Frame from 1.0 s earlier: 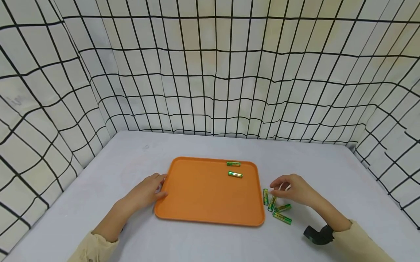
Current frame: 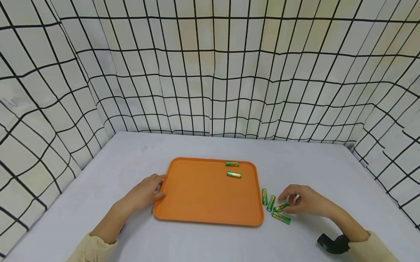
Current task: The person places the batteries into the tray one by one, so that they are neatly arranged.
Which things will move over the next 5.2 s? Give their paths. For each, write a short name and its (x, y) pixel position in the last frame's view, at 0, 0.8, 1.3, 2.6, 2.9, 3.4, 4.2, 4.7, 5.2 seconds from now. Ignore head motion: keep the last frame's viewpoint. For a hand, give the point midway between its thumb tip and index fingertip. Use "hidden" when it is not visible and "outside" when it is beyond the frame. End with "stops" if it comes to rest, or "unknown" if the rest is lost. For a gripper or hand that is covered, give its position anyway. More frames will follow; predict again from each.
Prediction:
green and gold battery: (282, 207) (282, 208) (283, 207) (276, 198) (273, 195) (267, 192) (255, 194) (249, 196) (248, 199)
right hand: (272, 204) (275, 208) (275, 207) (269, 198) (265, 196) (259, 194) (248, 194) (244, 196) (242, 199)

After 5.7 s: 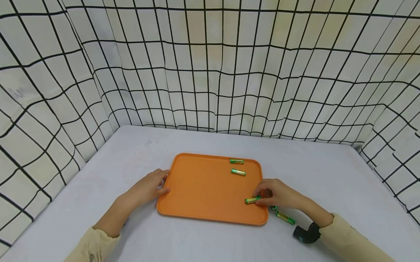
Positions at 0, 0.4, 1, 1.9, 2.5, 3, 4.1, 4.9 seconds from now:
right hand: (246, 200) (246, 200) (249, 199) (262, 198) (273, 203) (277, 209) (278, 220) (277, 217)

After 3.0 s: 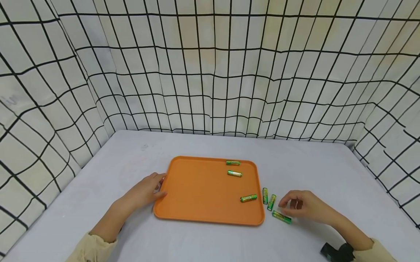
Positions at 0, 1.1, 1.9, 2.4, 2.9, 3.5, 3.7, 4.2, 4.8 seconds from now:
green and gold battery: (282, 217) (280, 219) (281, 217) (278, 214) (270, 212) (260, 210) (256, 210) (247, 211) (244, 211)
right hand: (272, 208) (274, 219) (273, 217) (270, 214) (262, 212) (252, 211) (248, 212) (240, 212) (237, 213)

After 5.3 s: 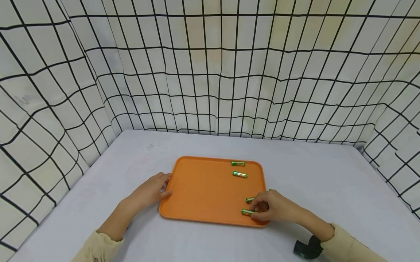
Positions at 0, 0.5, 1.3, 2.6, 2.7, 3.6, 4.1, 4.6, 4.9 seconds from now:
right hand: (243, 214) (243, 213) (246, 212) (254, 212) (255, 212) (265, 207) (270, 202) stops

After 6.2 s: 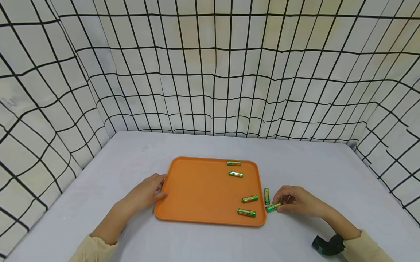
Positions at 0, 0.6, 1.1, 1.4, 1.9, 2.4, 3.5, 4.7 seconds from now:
green and gold battery: (274, 207) (274, 206) (274, 203) (272, 201) (268, 200) (264, 195) (251, 188) (242, 184)
right hand: (266, 206) (267, 205) (266, 202) (266, 201) (262, 200) (258, 196) (246, 189) (236, 184)

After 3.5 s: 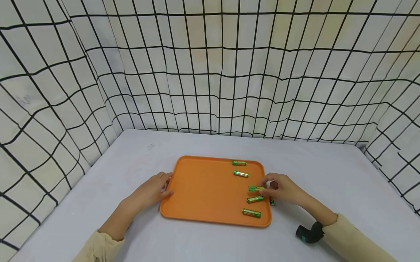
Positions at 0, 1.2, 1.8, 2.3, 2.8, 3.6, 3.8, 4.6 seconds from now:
green and gold battery: (257, 188) (247, 185) (247, 186) (246, 186) (247, 187) (247, 188) (247, 188) (249, 192)
right hand: (251, 189) (242, 184) (241, 185) (241, 186) (241, 186) (242, 185) (242, 186) (246, 187)

